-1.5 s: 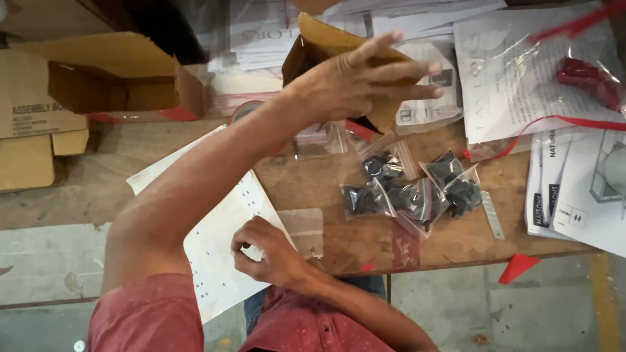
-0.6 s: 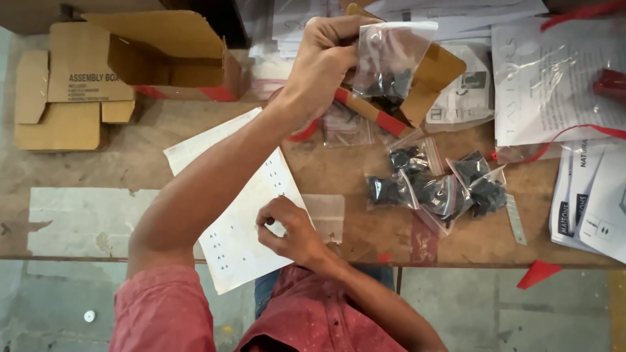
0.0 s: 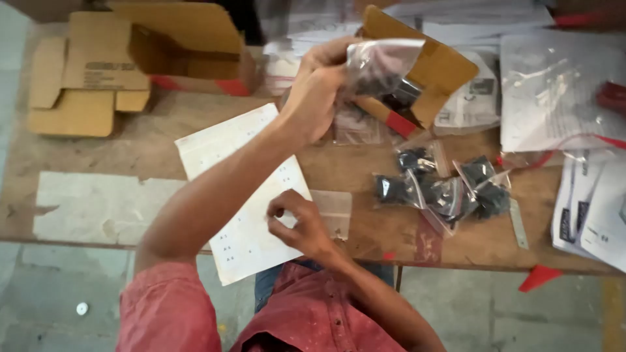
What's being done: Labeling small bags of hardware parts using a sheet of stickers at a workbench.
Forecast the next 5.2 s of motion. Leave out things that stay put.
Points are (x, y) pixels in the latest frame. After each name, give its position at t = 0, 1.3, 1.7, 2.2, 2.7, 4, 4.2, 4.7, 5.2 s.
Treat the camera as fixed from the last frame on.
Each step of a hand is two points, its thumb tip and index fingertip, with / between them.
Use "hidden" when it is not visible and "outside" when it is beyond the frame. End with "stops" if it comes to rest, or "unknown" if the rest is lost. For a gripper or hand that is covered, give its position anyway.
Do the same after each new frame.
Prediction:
small zip bag of black parts: (383, 68) (253, 177) (259, 177) (249, 175) (244, 174) (245, 174) (251, 170) (254, 168) (260, 165)
small white label sticker: hidden (242, 183) (258, 167) (249, 167) (244, 172) (242, 180) (233, 170) (237, 168) hidden
left hand: (364, 67)/(377, 54) (210, 177)/(247, 166) (233, 177)/(239, 166) (245, 182)/(238, 176) (238, 182)/(242, 181) (197, 192)/(185, 172) (198, 206)/(181, 184) (213, 209)/(193, 185) (218, 214)/(195, 186)
right hand: (271, 221)/(271, 212) (247, 179)/(253, 154) (260, 165)/(252, 146) (260, 163)/(259, 158) (253, 169)/(249, 144) (243, 177)/(246, 148) (231, 170)/(230, 142) (236, 169)/(232, 145) (244, 163)/(254, 140)

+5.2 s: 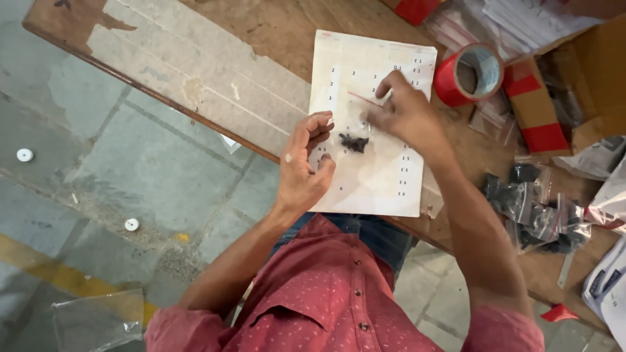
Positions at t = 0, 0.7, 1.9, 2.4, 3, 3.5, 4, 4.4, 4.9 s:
small zip bag of black parts: (359, 125) (352, 120) (265, 40) stops
left hand: (327, 157)/(328, 118) (318, 164)/(315, 128) (431, 257)/(447, 235) (443, 265)/(460, 250) (434, 257)/(450, 243) (337, 194)/(330, 170) (325, 195)/(313, 153) (321, 195)/(323, 164) (319, 195)/(320, 163)
right hand: (365, 119)/(386, 100) (350, 114)/(365, 104) (453, 263)/(451, 261) (475, 277)/(474, 275) (491, 266)/(488, 257) (456, 281)/(468, 290) (343, 175)/(341, 159) (326, 170)/(324, 150) (329, 173)/(331, 160)

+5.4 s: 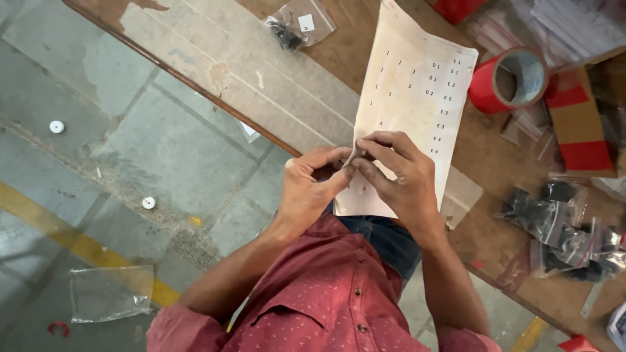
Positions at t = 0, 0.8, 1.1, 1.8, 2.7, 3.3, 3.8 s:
white sticker sheet: (408, 115) (406, 117) (403, 119) (391, 118) stops
small white label sticker: (354, 154) (354, 157) (368, 140) (379, 155) (584, 326) outside outside
left hand: (352, 169)/(354, 154) (350, 172)/(352, 154) (348, 171)/(349, 154) (367, 169)/(351, 134) (430, 296)/(423, 278) (532, 302)/(538, 305) (502, 288)/(535, 286)
right hand: (358, 163)/(360, 140) (364, 160)/(361, 146) (381, 139)/(376, 136) (399, 156)/(394, 153) (592, 341)/(590, 336) outside outside

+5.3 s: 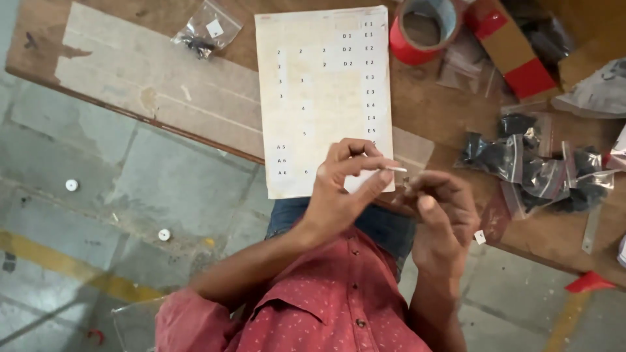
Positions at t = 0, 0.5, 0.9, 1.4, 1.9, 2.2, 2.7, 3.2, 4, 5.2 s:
small zip bag of black parts: hidden hidden hidden hidden hidden hidden (516, 7) (385, 106) (347, 131) (189, 25)
small white label sticker: (395, 169) (383, 170) (390, 170) (384, 177) (385, 178) (383, 176) (382, 178) (387, 176) (362, 135) (196, 27)
left hand: (387, 181)/(393, 166) (368, 179)/(381, 163) (385, 142)/(397, 126) (515, 66)/(534, 52) (528, 50)/(542, 42) (545, 51)/(562, 36) (494, 61)/(531, 36) (383, 85)/(376, 89) (340, 118)/(370, 127) (176, 9)/(191, 4)
right hand: (427, 201)/(427, 178) (401, 174)/(397, 171) (399, 173)/(391, 171) (388, 179)/(384, 178) (387, 182)/(386, 182) (385, 180)/(384, 181) (384, 182)/(381, 179) (397, 178)/(390, 176) (373, 136)/(372, 139) (366, 112)/(372, 111)

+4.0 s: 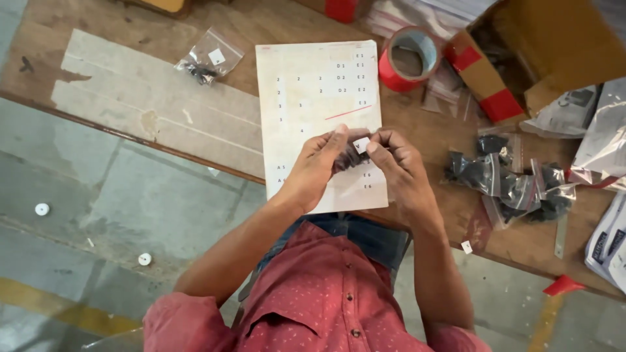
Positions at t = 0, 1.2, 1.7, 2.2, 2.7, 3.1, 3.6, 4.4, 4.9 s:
white sticker sheet: (321, 127) (332, 121) (327, 116) (334, 111) (339, 105) (337, 108) (339, 115) (332, 112) (332, 112)
small zip bag of black parts: (350, 140) (200, 37) (208, 40) stops
small white label sticker: (362, 145) (207, 39) (210, 33) stops
small white label sticker: (281, 167) (281, 167) (281, 167) (281, 167) (291, 151) (292, 155) (297, 160) (323, 158) (359, 160)
left hand: (342, 128)/(368, 137) (186, 21)/(200, 17) (271, 131)/(247, 101) (296, 184)/(266, 138) (298, 182)/(261, 143) (296, 180)/(260, 145) (295, 182)/(259, 148) (305, 174)/(300, 146) (349, 160)/(351, 154)
right hand: (372, 146)/(370, 148) (365, 123)/(370, 122) (365, 123)/(368, 120) (316, 156)/(309, 138) (300, 160)/(296, 144) (301, 162)/(298, 150) (307, 165)/(302, 152) (331, 158)/(334, 136) (368, 170)/(393, 139)

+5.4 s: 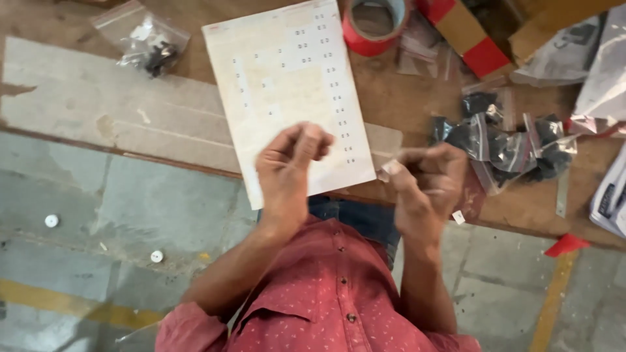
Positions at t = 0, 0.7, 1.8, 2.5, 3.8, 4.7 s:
small zip bag of black parts: hidden hidden hidden hidden (379, 111) (333, 129)
small white label sticker: (332, 148) (377, 133) (398, 157) (410, 166) (389, 114) (325, 138)
left hand: (316, 134)/(323, 130) (357, 140)/(360, 138) (374, 154)/(396, 153) (486, 13)/outside (363, 89)/(364, 90) (303, 115)/(317, 118)
right hand: (393, 167)/(427, 154) (464, 220)/(496, 220) (404, 180)/(419, 163) (400, 173)/(406, 174) (393, 115)/(393, 116) (357, 111)/(357, 112)

